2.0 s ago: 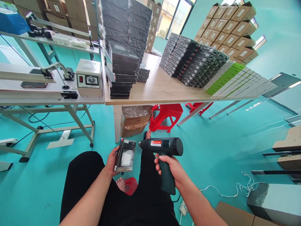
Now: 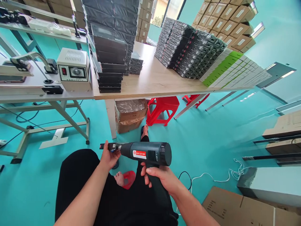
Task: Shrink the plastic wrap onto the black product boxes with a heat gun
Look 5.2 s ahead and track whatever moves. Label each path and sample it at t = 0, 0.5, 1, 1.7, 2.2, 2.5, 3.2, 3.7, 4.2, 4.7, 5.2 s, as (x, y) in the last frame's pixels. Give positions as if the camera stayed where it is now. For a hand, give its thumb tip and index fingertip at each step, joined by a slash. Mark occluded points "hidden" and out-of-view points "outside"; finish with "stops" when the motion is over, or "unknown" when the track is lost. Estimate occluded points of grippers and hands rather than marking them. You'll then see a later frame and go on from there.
black heat gun: (150, 156) (158, 152) (158, 149) (160, 161) (161, 161) (164, 154) (160, 149) (163, 168) (171, 160) (168, 159) (166, 150)
black product box in plastic wrap: (111, 148) (117, 148) (116, 148) (114, 148) (115, 150) (122, 157) (123, 160) (119, 152) (124, 149) (125, 149) (124, 152)
right hand: (150, 167)/(145, 164) (154, 162)/(150, 159) (154, 160)/(150, 157) (160, 174)/(153, 171) (160, 176)/(154, 173) (163, 166)/(156, 163) (160, 159)/(154, 157) (164, 181)/(157, 179) (170, 170)/(163, 167) (168, 170)/(162, 167) (165, 161)/(160, 159)

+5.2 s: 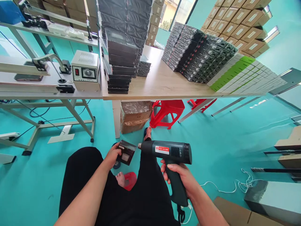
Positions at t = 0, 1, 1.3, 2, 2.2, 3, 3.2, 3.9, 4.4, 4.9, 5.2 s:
black heat gun: (169, 154) (177, 157) (176, 156) (171, 155) (162, 157) (160, 156) (169, 155) (168, 153) (164, 153) (161, 155) (167, 152)
black product box in plastic wrap: (126, 153) (129, 149) (131, 149) (132, 150) (128, 151) (125, 148) (130, 148) (130, 147) (128, 147) (128, 149) (130, 147)
left hand: (121, 154)/(123, 148) (128, 152)/(128, 147) (127, 153)/(130, 146) (128, 154)/(131, 147) (128, 155)/(132, 150) (126, 153)/(128, 146) (125, 151)/(127, 145) stops
right hand: (168, 165)/(162, 162) (176, 166)/(170, 165) (176, 165)/(170, 164) (170, 165)/(164, 164) (164, 170)/(158, 167) (160, 169)/(155, 165) (166, 164)/(162, 163) (164, 164)/(160, 162) (164, 162)/(159, 160) (156, 167)/(151, 164) (163, 162)/(159, 160)

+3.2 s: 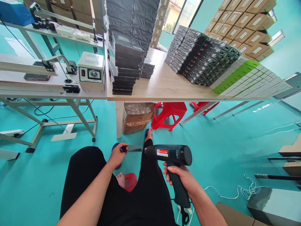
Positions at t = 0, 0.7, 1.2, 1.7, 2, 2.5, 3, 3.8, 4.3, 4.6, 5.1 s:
black heat gun: (170, 156) (170, 155) (166, 154) (163, 157) (169, 153) (164, 154) (164, 152) (159, 185) (151, 155) (156, 147) (158, 160)
black product box in plastic wrap: (132, 148) (131, 147) (129, 147) (129, 149) (132, 148) (127, 146) (123, 149) (116, 154) (121, 161) (119, 155) (117, 149)
right hand: (168, 166)/(164, 165) (166, 165)/(161, 163) (165, 164)/(161, 162) (157, 168)/(153, 165) (164, 164)/(160, 161) (163, 165)/(159, 162) (164, 164)/(158, 160) (167, 206)/(157, 200) (154, 171)/(148, 169) (157, 163)/(151, 160) (156, 175)/(150, 171)

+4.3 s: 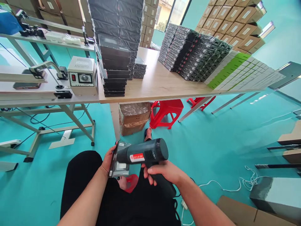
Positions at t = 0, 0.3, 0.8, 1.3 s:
black heat gun: (147, 155) (152, 147) (155, 159) (149, 158)
black product box in plastic wrap: (119, 163) (118, 158) (115, 151) (113, 150)
right hand: (150, 171)/(144, 169) (153, 163)/(148, 160) (153, 175)/(147, 171) (151, 171)/(146, 167)

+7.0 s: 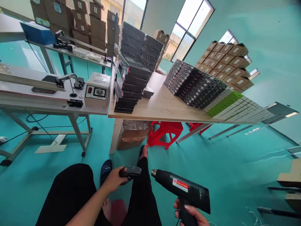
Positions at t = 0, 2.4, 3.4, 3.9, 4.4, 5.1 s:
black heat gun: (185, 190) (175, 200) (155, 176) (157, 171) (148, 183) (170, 184)
black product box in plastic wrap: (130, 172) (119, 176) (119, 175) (119, 174) (119, 172) (120, 176)
left hand: (129, 178)/(130, 172) (114, 164)/(123, 166) unknown
right hand: (183, 202)/(177, 200) (179, 221)/(167, 219) (154, 189)/(150, 187) (156, 184)/(152, 182) (148, 200)/(142, 194) (169, 195)/(161, 192)

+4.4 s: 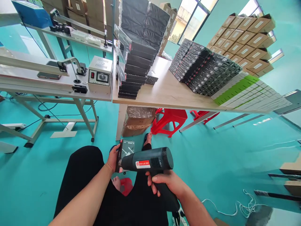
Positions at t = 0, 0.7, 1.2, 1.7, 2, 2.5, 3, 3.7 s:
black heat gun: (151, 163) (172, 165) (154, 164) (158, 169) (159, 171) (157, 163) (166, 157) (163, 172)
black product box in plastic wrap: (125, 154) (126, 158) (126, 160) (125, 155) (126, 159) (126, 161) (127, 160) (124, 152)
right hand: (152, 176)/(146, 171) (171, 174)/(164, 171) (155, 181)/(149, 175) (159, 181)/(153, 176) (158, 184)/(152, 179) (157, 178)/(150, 173) (165, 167)/(161, 164) (166, 184)/(158, 181)

